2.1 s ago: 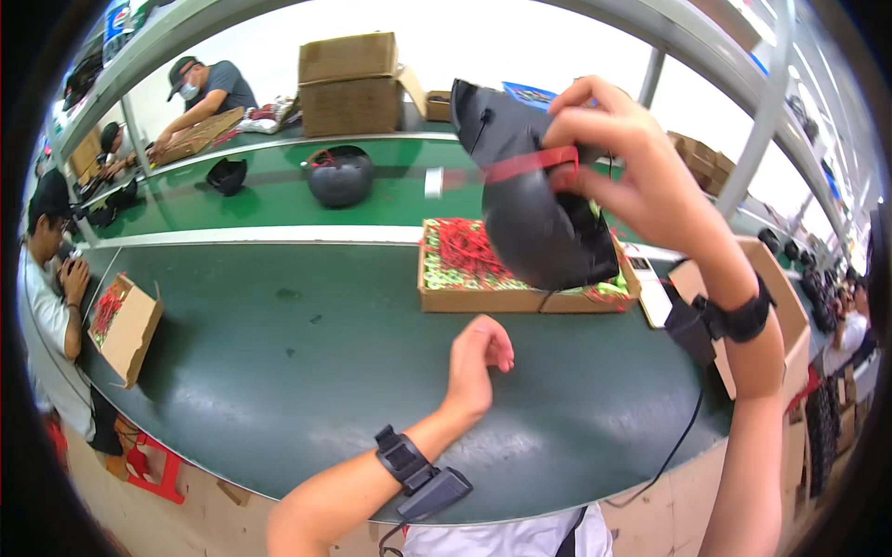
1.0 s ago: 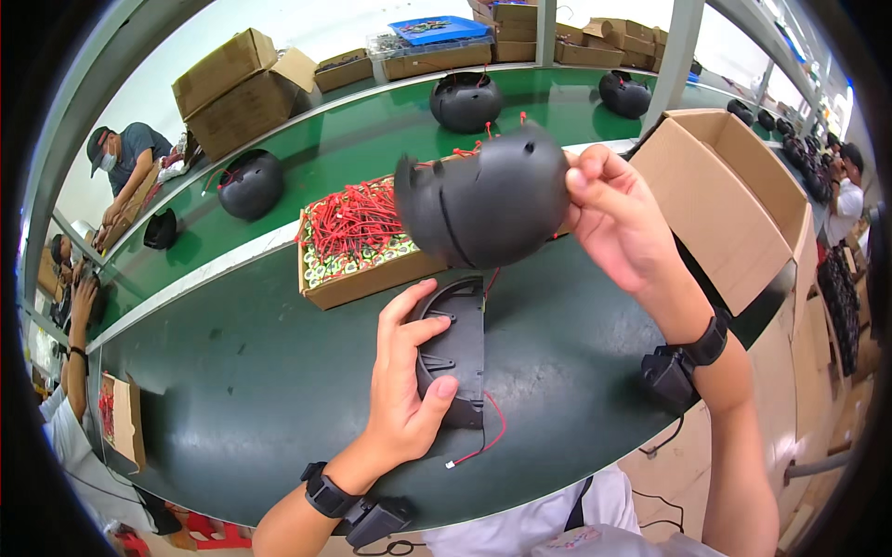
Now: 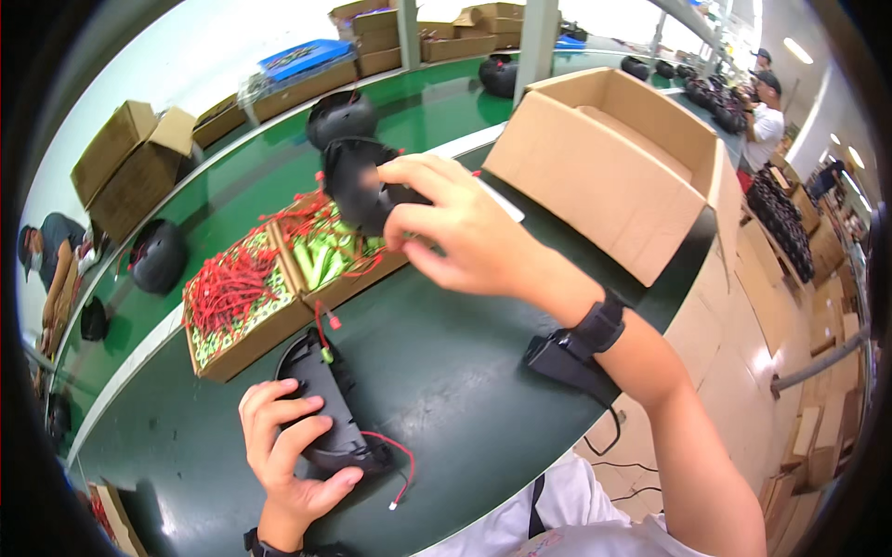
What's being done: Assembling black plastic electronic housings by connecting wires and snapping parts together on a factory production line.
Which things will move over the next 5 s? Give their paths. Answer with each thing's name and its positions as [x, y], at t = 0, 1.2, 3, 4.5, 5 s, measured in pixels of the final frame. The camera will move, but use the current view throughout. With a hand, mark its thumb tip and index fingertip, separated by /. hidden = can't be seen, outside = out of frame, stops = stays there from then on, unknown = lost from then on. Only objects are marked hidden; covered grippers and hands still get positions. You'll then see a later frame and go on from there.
black housing half with red wires: [323, 404] [329, 401] [351, 397] [382, 391] [382, 414]
left hand: [371, 467]/[323, 427] [384, 464]/[345, 434] [406, 481]/[384, 442] [441, 521]/[436, 493] [446, 517]/[421, 489]
right hand: [411, 243]/[409, 240] [409, 414]/[394, 408] [390, 384]/[387, 371] [398, 460]/[392, 447] [410, 384]/[349, 329]

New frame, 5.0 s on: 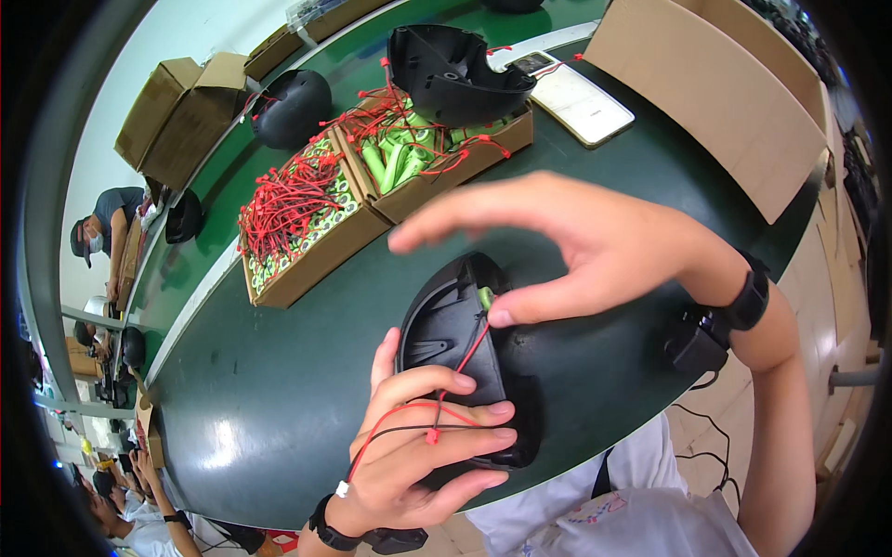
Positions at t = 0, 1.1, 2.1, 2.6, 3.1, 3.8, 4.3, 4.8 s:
black housing half with red wires: [456, 348] [458, 334] [435, 354] [434, 349] [438, 350] [443, 350] [450, 339] [445, 343]
plain black housing half: [454, 77] [454, 77] [443, 79] [457, 38] [586, 342] [526, 376] [539, 346] [524, 354]
left hand: [513, 477]/[490, 444] [520, 430]/[506, 391] [503, 442]/[498, 405] [498, 438]/[487, 403] [498, 444]/[485, 414] [495, 454]/[490, 422] [501, 454]/[498, 416] [503, 454]/[494, 422]
right hand: [493, 315]/[415, 245] [501, 305]/[447, 238] [470, 102]/[483, 43] outside/[509, 3] [535, 207]/[571, 238] [556, 372]/[443, 237] [518, 337]/[438, 251] [512, 303]/[435, 261]

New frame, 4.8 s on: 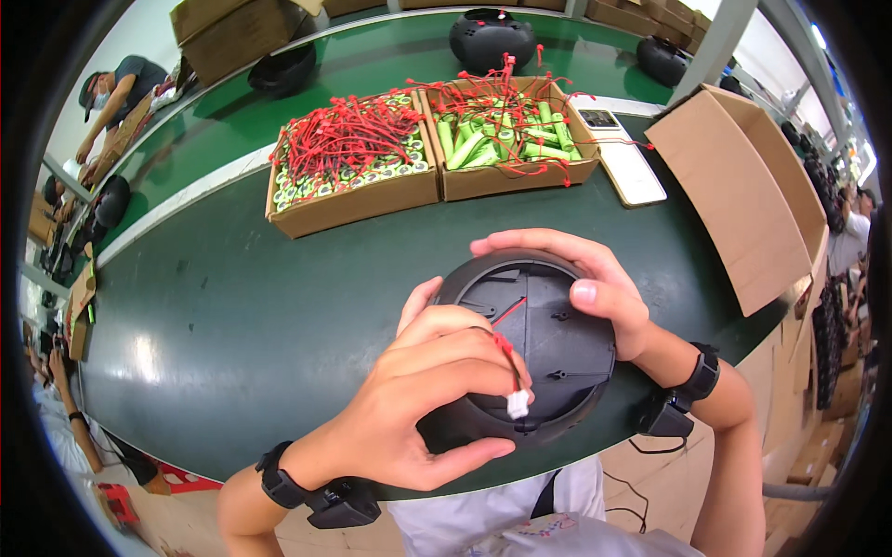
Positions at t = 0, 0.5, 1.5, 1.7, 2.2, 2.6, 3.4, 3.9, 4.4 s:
black housing half with red wires: [488, 320] [497, 276] [586, 213] [592, 228] [490, 205] [481, 202] [289, 94] [310, 93] [323, 78]
plain black housing half: [569, 345] [563, 279] [595, 238] [600, 250] [523, 287] [515, 284] [316, 91] [335, 80] [357, 68]
plain black housing half: [283, 70] [283, 70] [283, 70] [283, 70] [283, 70] [283, 70] [283, 70] [283, 70] [387, 38]
left hand: [502, 443]/[512, 407] [516, 389]/[424, 232] [558, 340]/[523, 190] [546, 356]/[509, 198] [491, 439]/[322, 175] [491, 422]/[324, 173] [478, 296]/[463, 312] [481, 300]/[455, 316] [480, 284]/[434, 306]
right hand: [569, 299]/[495, 245] [595, 228]/[545, 198] [584, 352]/[484, 186] [587, 352]/[506, 188] [546, 426]/[485, 128] [551, 412]/[453, 93] [255, 110]/[282, 61] [256, 102]/[301, 35] [421, 67]/[435, 65]

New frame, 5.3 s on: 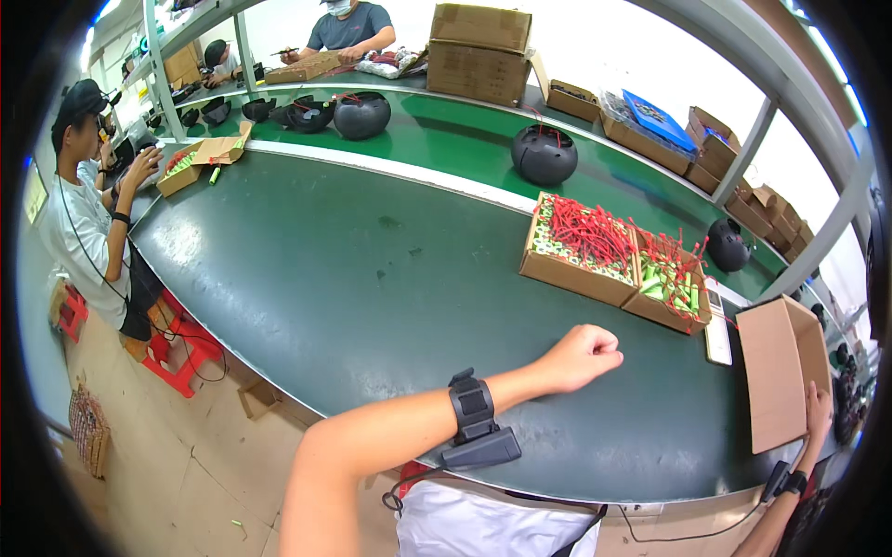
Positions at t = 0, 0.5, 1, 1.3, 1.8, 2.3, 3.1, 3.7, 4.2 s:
cardboard box packed with red-wired green batteries: [583, 248] [583, 248] [574, 245] [573, 245] [578, 247] [511, 250] [242, 185] [233, 176] [233, 176]
pair of black housing halves with speaker and wires: [304, 114] [304, 114] [304, 114] [304, 114] [304, 114] [304, 114] [304, 114] [348, 112] [350, 115]
left hand: [622, 355]/[588, 358] [589, 297]/[553, 244] [551, 275]/[526, 204] [538, 274]/[526, 206] [540, 277]/[524, 206] [467, 285]/[463, 222] [245, 276]/[227, 255] [247, 287]/[234, 266] [231, 294]/[222, 268]
right hand: [811, 387]/[812, 396] [764, 379]/[775, 359] [621, 395]/[623, 363] [615, 392]/[613, 368] [604, 340]/[631, 292] [564, 323]/[563, 280] [249, 210]/[280, 179] [333, 129]/[335, 120] [323, 122]/[320, 117]

